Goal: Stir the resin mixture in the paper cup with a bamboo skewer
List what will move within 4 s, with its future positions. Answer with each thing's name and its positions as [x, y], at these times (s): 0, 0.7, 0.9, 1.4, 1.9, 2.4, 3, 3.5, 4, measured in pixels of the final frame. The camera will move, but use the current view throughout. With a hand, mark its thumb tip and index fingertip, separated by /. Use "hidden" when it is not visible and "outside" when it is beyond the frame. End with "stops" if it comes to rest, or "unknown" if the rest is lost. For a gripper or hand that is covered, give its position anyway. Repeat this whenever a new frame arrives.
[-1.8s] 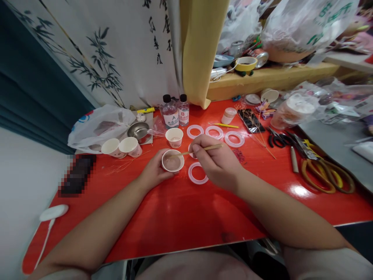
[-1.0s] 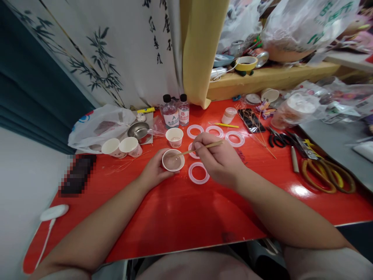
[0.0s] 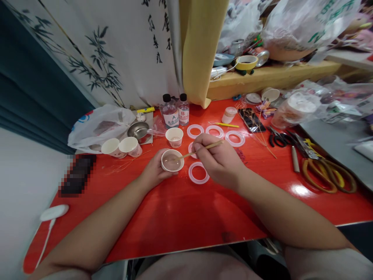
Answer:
paper cup of resin mixture: [173, 162] [172, 163] [172, 164] [172, 163] [170, 161] [180, 186] [187, 207] [189, 201] [184, 183]
bamboo skewer: [197, 151] [194, 160] [194, 154] [194, 153] [193, 160] [225, 214] [233, 243] [217, 178] [207, 165]
left hand: [180, 173]/[174, 154] [176, 174]/[173, 155] [177, 173]/[173, 154] [178, 173]/[173, 154] [178, 170]/[173, 153] [181, 201]/[186, 176] [186, 223]/[194, 197] [188, 218]/[196, 190] [187, 200]/[189, 175]
right hand: [193, 147]/[193, 155] [192, 153]/[194, 164] [192, 148]/[192, 158] [192, 150]/[193, 159] [192, 159]/[191, 165] [223, 213]/[215, 217] [225, 241]/[219, 248] [219, 166]/[213, 163] [200, 167]/[198, 173]

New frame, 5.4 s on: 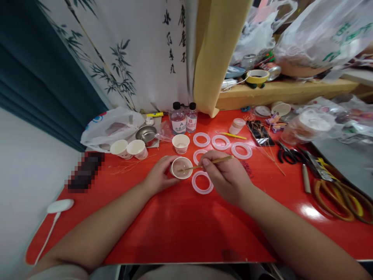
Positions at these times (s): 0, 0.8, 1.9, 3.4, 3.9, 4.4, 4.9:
bamboo skewer: [204, 164] [208, 162] [208, 164] [230, 154] [210, 161] [206, 164] [207, 160]
right hand: [203, 160]/[202, 169] [205, 157]/[204, 167] [203, 158]/[202, 169] [228, 147]/[221, 155] [205, 158]/[204, 166] stops

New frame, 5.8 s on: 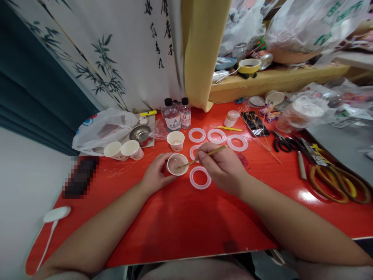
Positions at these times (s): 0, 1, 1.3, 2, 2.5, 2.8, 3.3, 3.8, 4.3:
paper cup of resin mixture: [178, 165] [177, 164] [177, 165] [177, 165] [172, 163] [168, 159] [152, 151] [164, 171] [167, 172]
bamboo skewer: [202, 157] [201, 152] [199, 158] [200, 158] [192, 152] [184, 143] [170, 129] [182, 157] [181, 156]
left hand: [179, 174]/[177, 156] [178, 175]/[177, 156] [178, 175]/[177, 156] [178, 175]/[176, 155] [178, 171]/[173, 156] [175, 167]/[167, 153] [164, 158]/[152, 141] [174, 178]/[165, 163] [143, 164]/[139, 160]
right hand: [198, 153]/[198, 163] [199, 149]/[197, 159] [197, 152]/[195, 162] [196, 157]/[195, 165] [193, 144]/[194, 151] [194, 156]/[197, 151] [232, 150]/[239, 159] [248, 143]/[251, 152] [232, 148]/[235, 155]

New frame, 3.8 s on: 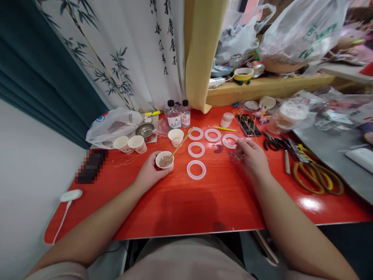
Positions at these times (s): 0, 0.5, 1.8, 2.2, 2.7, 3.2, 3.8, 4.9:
dried flower sprig: [251, 129] [251, 129] [251, 129] [262, 124] [229, 124] [139, 127] hidden [153, 128]
left hand: [173, 168]/[166, 155] [147, 154]/[144, 151] [167, 169]/[163, 153] [171, 172]/[165, 154] [144, 167]/[145, 163] [149, 128]/[150, 128] unknown
right hand: [237, 138]/[240, 147] [224, 144]/[227, 150] [256, 144]/[254, 145] [260, 137]/[259, 139] [229, 155]/[229, 156] [150, 156]/[158, 157] [161, 140]/[166, 142] [176, 143]/[173, 137]

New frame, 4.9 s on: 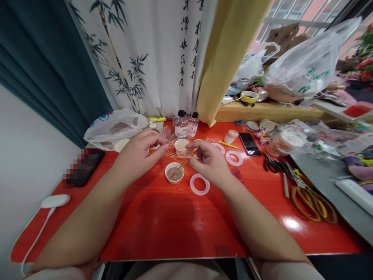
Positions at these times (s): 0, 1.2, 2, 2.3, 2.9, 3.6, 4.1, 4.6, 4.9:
dried flower sprig: [175, 143] [173, 153] [174, 154] [172, 154] [172, 153] [173, 155] [162, 148] [127, 108] [120, 108]
left hand: [167, 145]/[166, 149] [175, 157]/[174, 156] [172, 155]/[170, 159] [169, 153]/[166, 157] [169, 155]/[169, 156] [170, 157]/[170, 161] [158, 148]/[160, 149] [138, 125]/[138, 123] [134, 129]/[136, 126]
right hand: [188, 158]/[186, 151] [178, 157]/[179, 157] [180, 159]/[181, 161] [181, 158]/[181, 159] [177, 157]/[179, 158] [177, 160]/[177, 160] [175, 169]/[174, 170] stops

